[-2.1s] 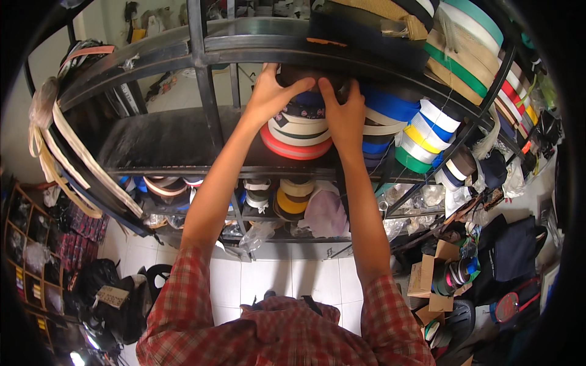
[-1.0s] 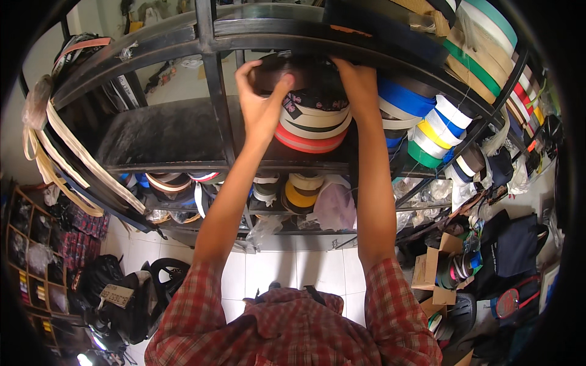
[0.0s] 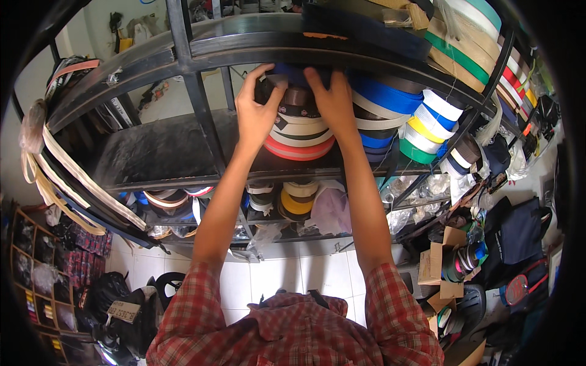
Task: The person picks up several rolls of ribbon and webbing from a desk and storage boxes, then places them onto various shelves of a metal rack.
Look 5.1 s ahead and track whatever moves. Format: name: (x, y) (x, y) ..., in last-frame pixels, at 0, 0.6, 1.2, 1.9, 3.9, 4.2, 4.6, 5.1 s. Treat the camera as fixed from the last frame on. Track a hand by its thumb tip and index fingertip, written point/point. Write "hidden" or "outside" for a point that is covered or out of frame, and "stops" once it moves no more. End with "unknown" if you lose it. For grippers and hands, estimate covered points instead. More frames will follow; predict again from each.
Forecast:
navy blue ribbon roll: (298, 74) (293, 75) (313, 78) (313, 78) hidden hidden hidden hidden
left hand: (278, 85)/(270, 66) (245, 66)/(248, 64) (275, 103)/(271, 90) (408, 290)/(404, 295) outside outside outside outside
right hand: (296, 76)/(326, 52) (284, 80)/(316, 48) (319, 100)/(340, 74) (420, 314)/(423, 310) outside unknown

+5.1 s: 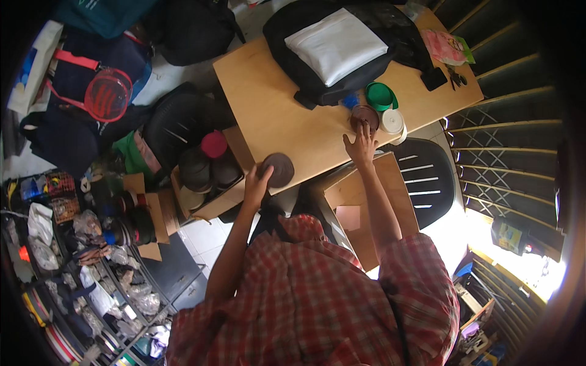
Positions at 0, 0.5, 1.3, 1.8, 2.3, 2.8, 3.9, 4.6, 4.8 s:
dark brown webbing roll: (277, 170) (275, 148) (275, 148) (275, 148) (275, 148) (275, 148) (275, 148) hidden hidden
reddish brown webbing roll: (364, 119) (308, 163) (285, 174) (197, 271) (182, 348) (182, 354) outside (161, 353) (152, 353)
left hand: (269, 168)/(266, 165) (299, 162)/(292, 146) (303, 182)/(283, 155) (209, 244)/(205, 233) (189, 325)/(186, 322) (210, 335)/(207, 326) (206, 344)/(197, 340) (166, 341)/(160, 335) (162, 347)/(157, 343)
right hand: (345, 138)/(359, 122) (319, 174)/(316, 165) (330, 167)/(344, 160) (226, 243)/(213, 223) (199, 309)/(176, 298) (185, 330)/(174, 319) (202, 346)/(194, 338) (162, 332)/(160, 329) (152, 331)/(150, 327)

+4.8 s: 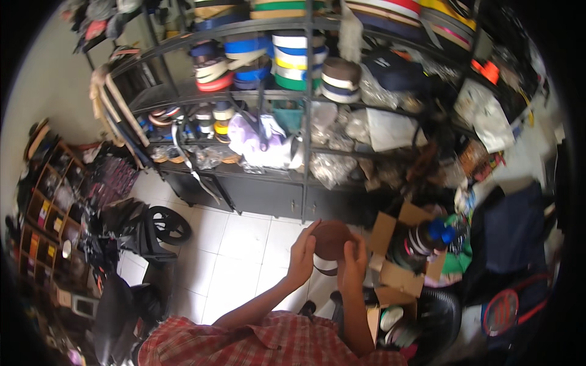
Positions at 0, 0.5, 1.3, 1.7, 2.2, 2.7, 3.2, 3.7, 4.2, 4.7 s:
reddish brown webbing roll: (331, 240) (259, 200) (248, 154) (228, 122) (177, 61) (200, 50) (200, 50) (200, 48) hidden hidden
left hand: (313, 234)/(319, 221) (243, 200)/(245, 188) (241, 144)/(245, 133) (235, 143)/(216, 114) (180, 61)/(171, 60) (206, 46)/(200, 44) (211, 48)/(201, 42) (204, 64)/(192, 57) (317, 247)/(304, 256) (366, 355)/(354, 354)
right hand: (344, 243)/(346, 234) (267, 206)/(270, 200) (249, 161)/(260, 152) (233, 129)/(234, 125) (203, 61)/(209, 52) (209, 55)/(220, 45) (205, 62)/(215, 47) (242, 145)/(256, 130) (297, 330)/(294, 327) outside

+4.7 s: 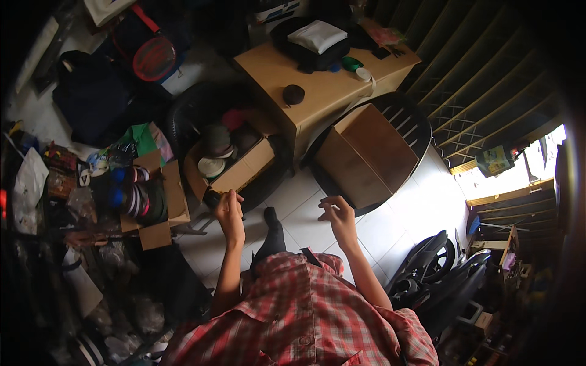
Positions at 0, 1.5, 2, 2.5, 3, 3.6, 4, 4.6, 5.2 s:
cream white webbing roll: (363, 74) (362, 79) (345, 67) (325, 47) (321, 43) (320, 50) (320, 61) (319, 73) (322, 91)
left hand: (231, 190)/(239, 200) (299, 109)/(288, 91) (332, 79)/(324, 79) (318, 61)/(312, 58) (306, 47)/(308, 52) (308, 54)/(309, 59) (313, 63)/(311, 70) (309, 78)/(307, 84) (303, 103)/(287, 92)
right hand: (325, 205)/(322, 203) (355, 88)/(371, 77) (338, 88)/(349, 68) (340, 57)/(339, 64) (327, 54)/(317, 63) (322, 63)/(320, 62) (327, 63)/(322, 65) (324, 76)/(322, 76) (326, 94)/(331, 97)

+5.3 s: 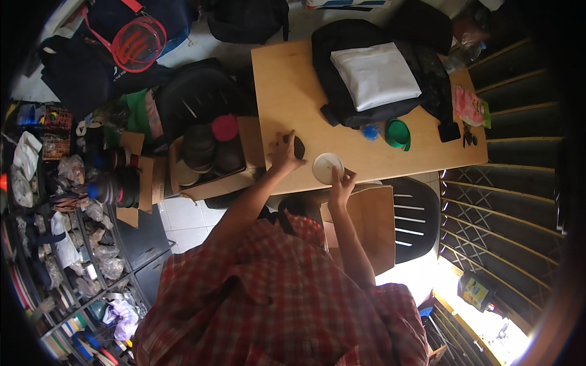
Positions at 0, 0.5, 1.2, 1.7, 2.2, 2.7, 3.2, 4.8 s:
dark brown webbing roll: (292, 148) (254, 167) (173, 250) (177, 317) (138, 324) (111, 321) (57, 305) (58, 302)
cream white webbing roll: (328, 168) (296, 170) (200, 216) (126, 288) (98, 306) (61, 309) (45, 289) (52, 299)
left hand: (303, 161)/(290, 131) (257, 171)/(250, 154) (173, 257)/(167, 241) (175, 321)/(171, 316) (135, 330)/(134, 324) (109, 323)/(105, 323) (62, 308)/(54, 308) (54, 303)/(50, 303)
right hand: (335, 167)/(342, 168) (303, 164)/(311, 160) (195, 210)/(201, 199) (117, 284)/(117, 278) (91, 302)/(90, 299) (56, 307)/(54, 301) (42, 288)/(41, 282) (48, 296)/(47, 287)

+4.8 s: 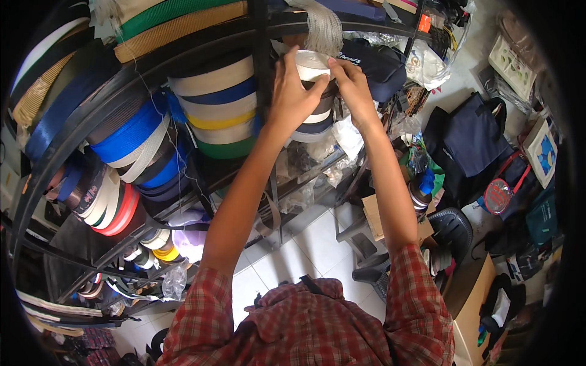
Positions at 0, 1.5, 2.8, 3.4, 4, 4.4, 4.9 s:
green webbing roll: (482, 336) (482, 336) (477, 340) (476, 336) (496, 336) (484, 315) (457, 316)
left hand: (327, 76)/(298, 49) (461, 319)/(455, 323) (486, 308)/(482, 314) (484, 316)/(481, 321) (490, 321)/(488, 320) (486, 318)/(488, 308) (464, 312)/(464, 306)
right hand: (332, 61)/(330, 64) (450, 352)/(450, 349) (477, 337)/(478, 342) (477, 331)/(480, 339) (494, 332)/(503, 337) (481, 323)/(495, 313) (478, 317)/(479, 315)

